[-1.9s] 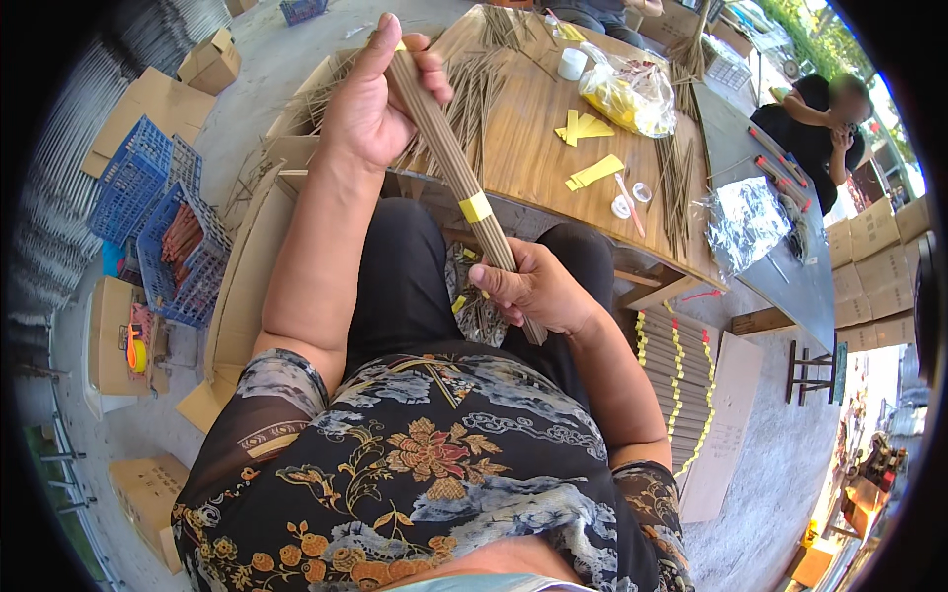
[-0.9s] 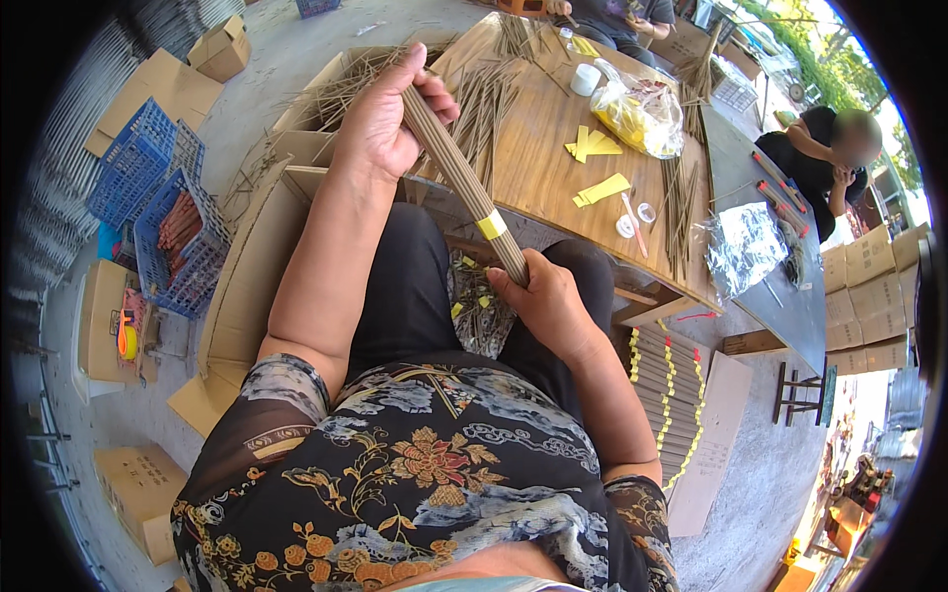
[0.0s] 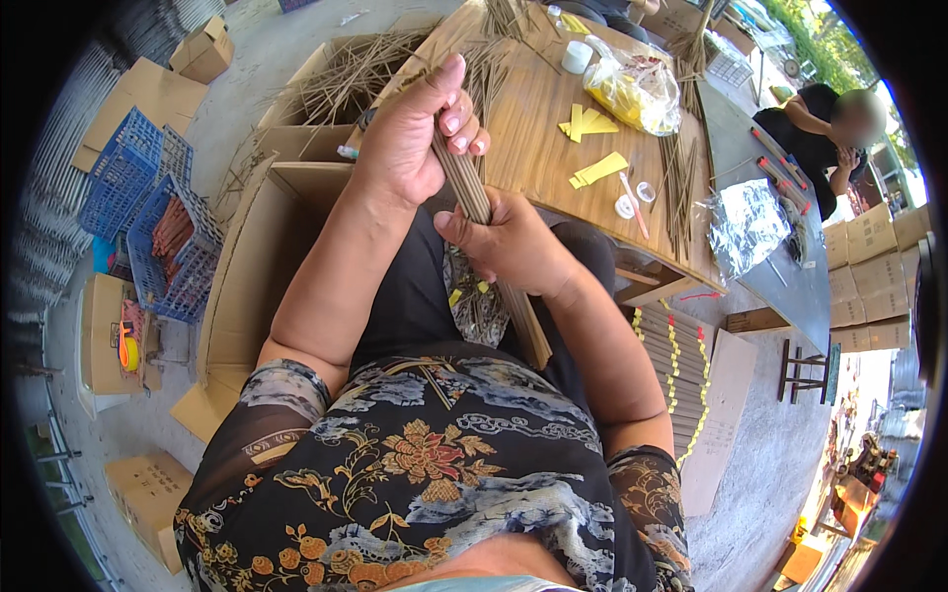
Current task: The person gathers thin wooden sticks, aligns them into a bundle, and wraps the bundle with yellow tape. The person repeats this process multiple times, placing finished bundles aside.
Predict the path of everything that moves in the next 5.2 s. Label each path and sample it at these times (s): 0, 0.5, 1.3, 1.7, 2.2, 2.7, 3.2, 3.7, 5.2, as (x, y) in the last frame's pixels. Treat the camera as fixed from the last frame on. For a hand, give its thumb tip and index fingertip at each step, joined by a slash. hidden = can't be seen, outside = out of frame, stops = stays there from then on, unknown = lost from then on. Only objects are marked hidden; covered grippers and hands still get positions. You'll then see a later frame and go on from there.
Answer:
stick bundle with yellow bands: (480, 216) (491, 215) (485, 204) (493, 198) (480, 186) (483, 173) (467, 109) (496, 177) (461, 200)
left hand: (448, 51)/(446, 99) (450, 48)/(487, 82) (453, 62)/(489, 74) (490, 144)/(503, 128) (473, 101)/(480, 78) (483, 103)/(494, 95) (500, 124)/(506, 126) (473, 180)/(482, 161) (449, 44)/(440, 96)
right hand: (440, 215)/(465, 233) (451, 215)/(469, 231) (443, 209)/(463, 216) (453, 216)/(459, 208) (454, 215)/(464, 222) (454, 203)/(462, 209) (448, 232)/(460, 230) (518, 181)/(520, 167) (427, 198)/(443, 213)

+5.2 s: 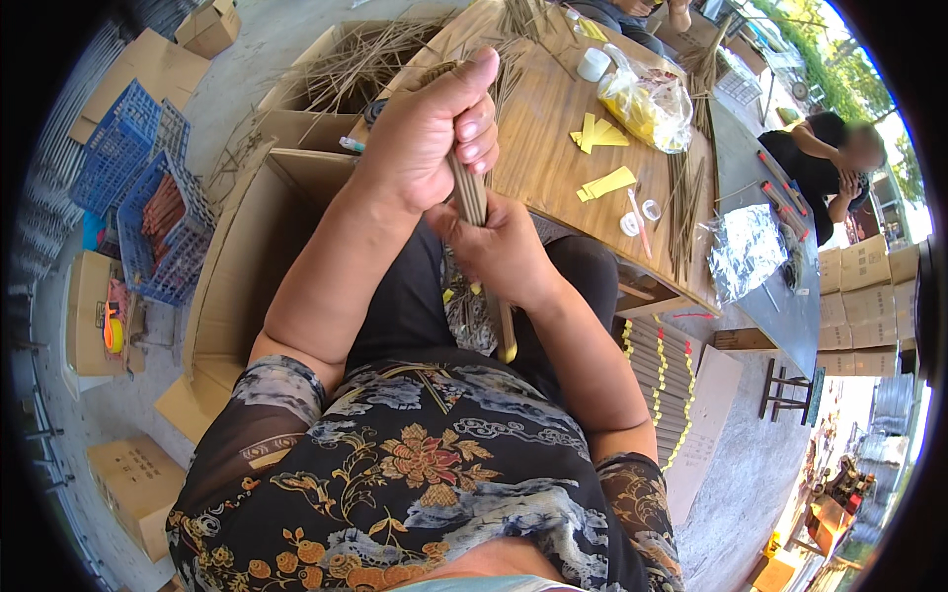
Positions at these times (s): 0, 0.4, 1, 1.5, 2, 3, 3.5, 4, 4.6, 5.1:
stick bundle with yellow bands: (477, 216) (493, 209) (521, 157) (499, 283) (386, 345) (393, 277) (394, 265) (441, 223) (432, 228) (436, 249)
yellow paper strip: hidden hidden hidden hidden hidden (598, 164) (587, 146) (590, 140) (502, 190) (460, 244)
left hand: (484, 46)/(468, 103) (532, 107)/(520, 118) (610, 159)/(589, 150) (529, 303)/(540, 255) (468, 261)/(478, 293) (449, 214)/(454, 243) (452, 208)/(457, 236) (453, 206)/(456, 236) (441, 214)/(451, 234) (446, 238)/(456, 247)
right hand: (438, 208)/(452, 224) (452, 213)/(462, 201) (459, 256)/(466, 192) (525, 242)/(541, 241) (493, 258)/(484, 250) (563, 181)/(576, 163) (583, 152)/(592, 150) (585, 135)/(600, 137) (514, 207)/(505, 208) (466, 261)/(466, 260)

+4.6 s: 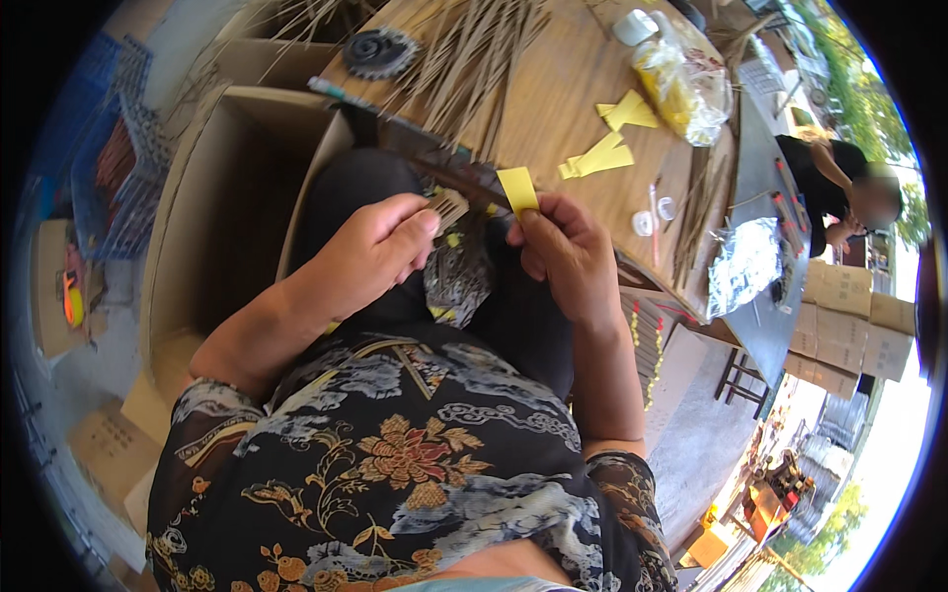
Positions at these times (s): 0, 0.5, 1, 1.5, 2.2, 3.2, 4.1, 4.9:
stick bundle with yellow bands: (422, 229) (427, 268) (418, 267) (448, 266) (456, 260) (461, 256) (468, 326) (442, 356)
yellow paper strip: (518, 191) (462, 275) (474, 273) (470, 274) (474, 265) (482, 256) (493, 284) (502, 352)
left hand: (437, 217)/(445, 235) (443, 262)/(452, 262) (431, 252)/(445, 248) (460, 272)/(474, 255) (463, 269)/(479, 243) (467, 259)/(483, 259) (497, 314)/(493, 237) (489, 317)/(505, 274)
right hand: (530, 214)/(516, 208) (466, 292)/(464, 284) (481, 293)/(475, 276) (479, 285)/(472, 292) (479, 275)/(481, 282) (493, 260)/(515, 259) (504, 332)/(493, 303) (512, 356)/(502, 338)

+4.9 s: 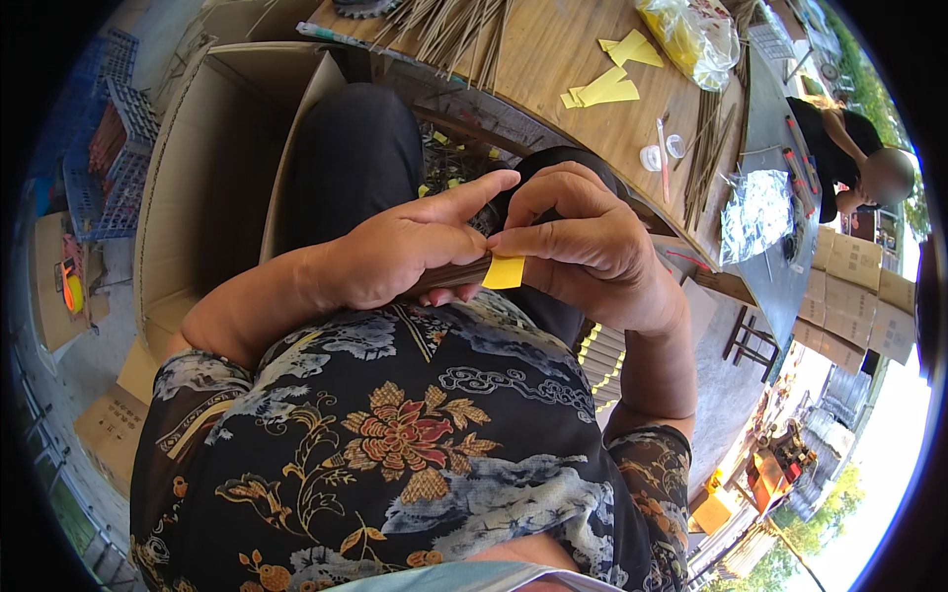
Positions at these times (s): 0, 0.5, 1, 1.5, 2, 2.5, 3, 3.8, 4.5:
stick bundle with yellow bands: (437, 278) (444, 286) (456, 218) (423, 261) (460, 281) (509, 235) (623, 111) (471, 156) (496, 169)
yellow paper strip: (504, 271) (499, 298) (478, 182) (490, 211) (526, 218) (589, 166) (674, 118) outside outside
small pink glue spatula: (662, 160) (662, 160) (662, 160) (662, 160) (662, 160) (662, 160) (668, 144) (588, 83) (546, 54)
left hand: (488, 233)/(506, 195) (507, 233)/(533, 227) (476, 201)/(479, 173) (478, 181)/(504, 198) (521, 233)/(531, 210) (604, 151)/(584, 149) (676, 106)/(669, 107) outside outside
right hand: (516, 275)/(503, 249) (522, 296)/(510, 272) (476, 226)/(507, 215) (492, 242)/(522, 225) (526, 256)/(563, 203) (666, 166)/(676, 159) (669, 168)/(667, 181) (605, 133)/(585, 104) (570, 132)/(593, 79)

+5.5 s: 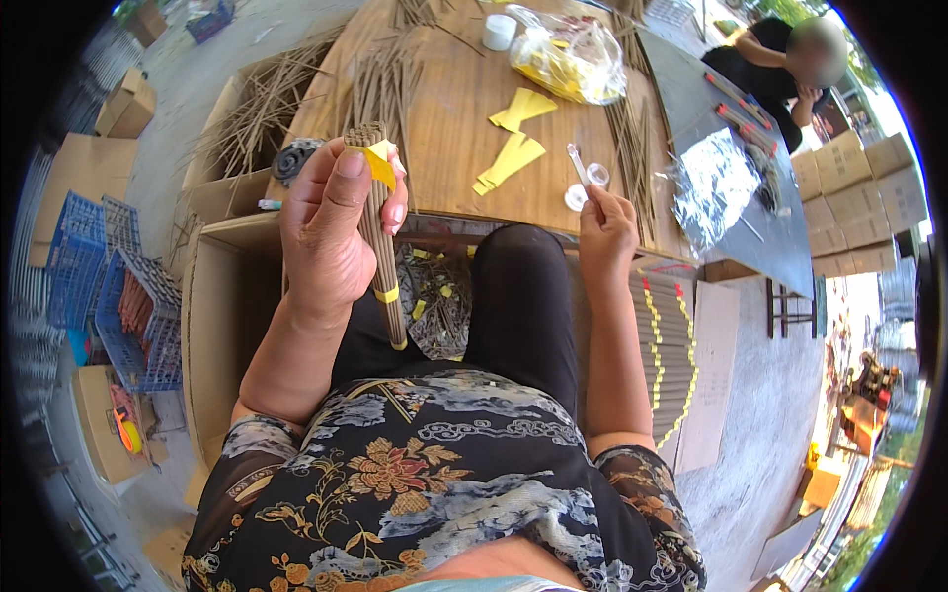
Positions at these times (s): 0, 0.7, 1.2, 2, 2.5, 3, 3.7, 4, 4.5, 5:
stick bundle with yellow bands: (385, 284) (474, 265) (448, 362) (488, 371) (614, 311) (657, 362) (647, 362) hidden hidden hidden
yellow paper strip: (378, 161) (515, 200) (487, 245) (469, 188) (711, 1) (604, 355) hidden hidden hidden hidden
small pink glue spatula: (582, 173) (583, 195) stops
left hand: (348, 154)/(389, 148) (491, 196)/(498, 178) (455, 218)/(514, 233) (423, 164)/(518, 167) (742, 66)/(735, 79) (428, 105)/(419, 83) (210, 253)/(204, 247) (250, 329)/(251, 327) (312, 364)/(309, 366) (307, 357)/(300, 356)
right hand: (591, 201)/(594, 187) (488, 222)/(493, 152) (489, 257)/(476, 200) (504, 266)/(479, 171) (558, 337)/(560, 291) (652, 341)/(646, 347) (626, 350)/(625, 353) (584, 353)/(581, 352) unknown

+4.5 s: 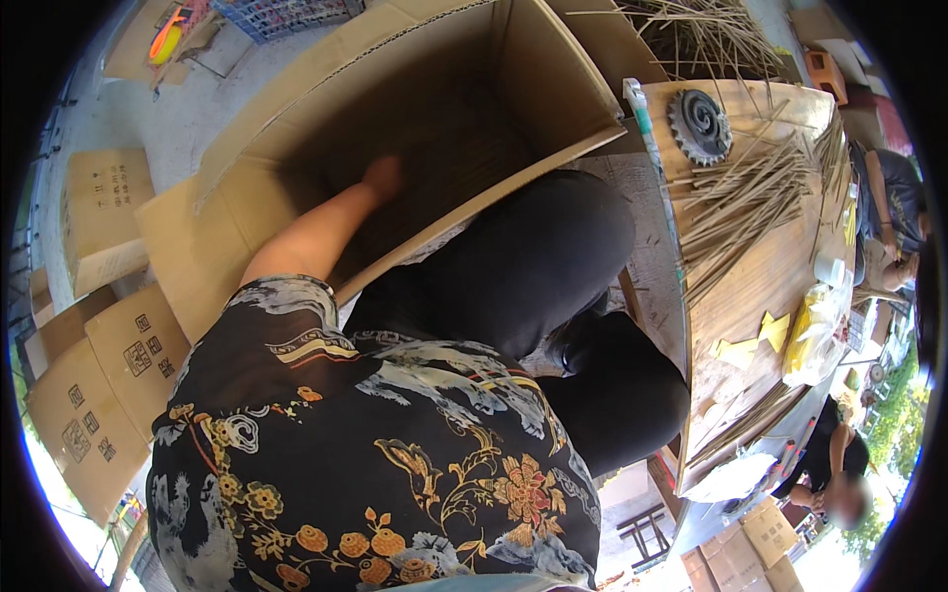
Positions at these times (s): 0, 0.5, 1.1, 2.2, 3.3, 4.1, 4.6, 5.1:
bunch of loose wooden sticks: hidden hidden hidden (406, 127) (693, 215) (669, 177) (662, 179) (593, 109)
left hand: (400, 176)/(395, 172) (399, 158)/(393, 149) (399, 153)/(395, 144) (416, 151)/(412, 143) (791, 128)/(774, 145) (707, 110)/(692, 119) (700, 108)/(685, 119) (613, 19)/(603, 36)

